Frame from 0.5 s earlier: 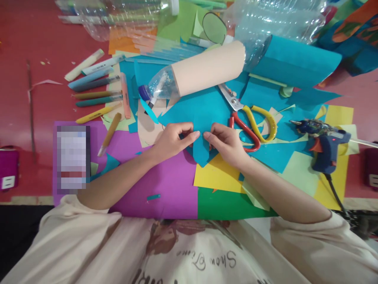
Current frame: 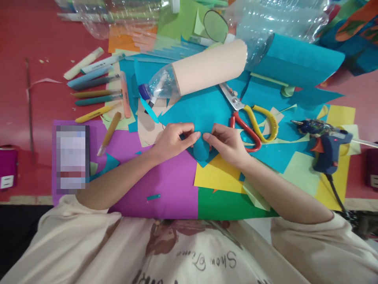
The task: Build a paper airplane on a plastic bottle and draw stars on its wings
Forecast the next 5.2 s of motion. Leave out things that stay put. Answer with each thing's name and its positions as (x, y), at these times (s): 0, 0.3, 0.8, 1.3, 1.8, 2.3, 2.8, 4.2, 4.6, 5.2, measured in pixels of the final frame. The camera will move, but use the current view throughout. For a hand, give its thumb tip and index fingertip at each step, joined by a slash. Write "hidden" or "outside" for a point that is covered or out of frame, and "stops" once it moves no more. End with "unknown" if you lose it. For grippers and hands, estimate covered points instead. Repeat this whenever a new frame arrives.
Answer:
blue oval paper cutout: (202, 136) (201, 134) (204, 137) (203, 138) (202, 134) (203, 129) (203, 139) (201, 128) stops
left hand: (200, 133)/(187, 144) (199, 132)/(185, 139) (198, 135)/(200, 135) (198, 133)/(199, 135) (200, 130)/(194, 129) (198, 130)/(191, 117) (204, 137)/(208, 135) (198, 131)/(198, 129) (199, 130)/(197, 130) (199, 130)/(197, 132)
right hand: (199, 135)/(214, 144) (196, 136)/(209, 138) (203, 133)/(209, 134) (204, 133)/(207, 133) (203, 132)/(206, 128) (201, 133)/(212, 138) (201, 135)/(211, 140) (200, 136)/(212, 121) (199, 135)/(206, 127) (201, 133)/(206, 131)

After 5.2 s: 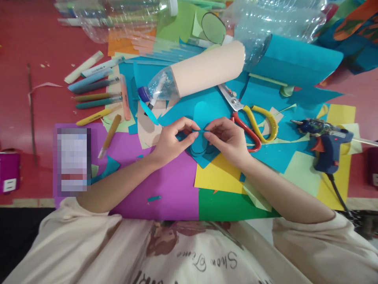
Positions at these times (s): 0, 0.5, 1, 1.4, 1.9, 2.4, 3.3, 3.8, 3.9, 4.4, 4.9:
blue oval paper cutout: (200, 129) (200, 130) (201, 132) (201, 132) (201, 131) (202, 131) (201, 133) (201, 129) (200, 127) (200, 138) (201, 134)
left hand: (199, 132)/(196, 134) (198, 133)/(197, 135) (202, 133)/(196, 135) (201, 134)/(197, 136) (200, 133)/(196, 135) (201, 133)/(198, 137) (199, 130)/(190, 125) (203, 133)/(195, 137) (199, 129)/(188, 137) (201, 133)/(187, 140) (201, 133)/(186, 140)
right hand: (200, 134)/(206, 132) (202, 135)/(207, 134) (202, 136)/(203, 134) (202, 136)/(201, 136) (204, 135)/(203, 137) (202, 135)/(203, 138) (201, 135)/(209, 137) (205, 134)/(201, 136) (206, 134)/(203, 135) (200, 138)/(213, 143) (199, 138)/(214, 145)

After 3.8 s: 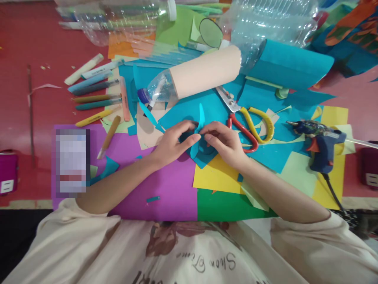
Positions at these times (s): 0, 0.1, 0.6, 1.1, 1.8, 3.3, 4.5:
blue oval paper cutout: (199, 130) (198, 128) (198, 139) (199, 135) (205, 145) (200, 139) (199, 144)
left hand: (201, 134)/(194, 138) (198, 130)/(186, 138) (199, 134)/(186, 141) (199, 134)/(185, 141) (199, 139)/(204, 139) (197, 135)/(198, 135) (198, 138)/(198, 141)
right hand: (203, 135)/(199, 137) (204, 135)/(201, 136) (198, 139)/(211, 144) (197, 139)/(212, 146) (203, 137)/(206, 143) (200, 137)/(203, 136) (201, 141)/(200, 143)

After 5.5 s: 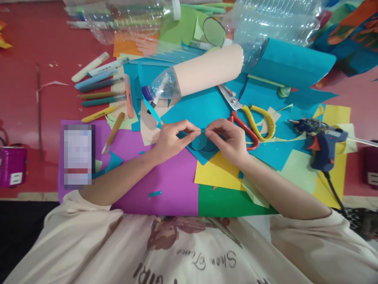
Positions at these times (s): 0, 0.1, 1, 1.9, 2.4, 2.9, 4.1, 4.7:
blue oval paper cutout: (201, 137) (202, 137) (199, 144) (208, 152) stops
plastic bottle wrapped in peach paper: (196, 73) (196, 73) (197, 73) (197, 98) (188, 97) (187, 101) (188, 132) (189, 131)
dark blue hot glue gun: (324, 141) (324, 141) (324, 141) (324, 141) (324, 141) (324, 141) (363, 134) (300, 83)
left hand: (203, 130)/(198, 135) (202, 131)/(198, 135) (165, 80)/(165, 73) (192, 150)/(191, 108) (185, 134)/(200, 110) (182, 141)/(199, 114) (182, 168)/(197, 142) (185, 167)/(199, 141)
right hand: (204, 132)/(204, 134) (204, 132)/(205, 134) (198, 134)/(195, 134) (209, 125)/(198, 106) (207, 126)/(198, 112) (207, 128)/(201, 122) (316, 148)/(335, 147) (281, 118)/(274, 112)

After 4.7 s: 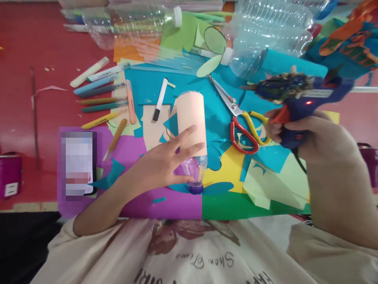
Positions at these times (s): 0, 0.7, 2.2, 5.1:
dark blue hot glue gun: (302, 99) (241, 101) (240, 107) (318, 142)
left hand: (189, 173)/(203, 147) (197, 177)/(204, 147) stops
right hand: (282, 127)/(275, 120) (225, 118)/(228, 116) (220, 121)/(227, 124) unknown

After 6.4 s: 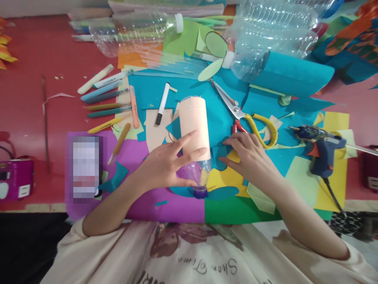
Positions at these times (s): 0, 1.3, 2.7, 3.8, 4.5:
blue oval paper cutout: (220, 160) (232, 49) (215, 97) (209, 105) (208, 105)
plastic bottle wrapped in peach paper: (195, 142) (199, 144) (201, 146) stops
left hand: (199, 185)/(204, 151) (201, 190)/(207, 156) (202, 192)/(210, 157) stops
right hand: (220, 153)/(221, 146) (223, 66)/(237, 66) (200, 91)/(205, 102) (203, 95)/(206, 106) (204, 96)/(203, 109)

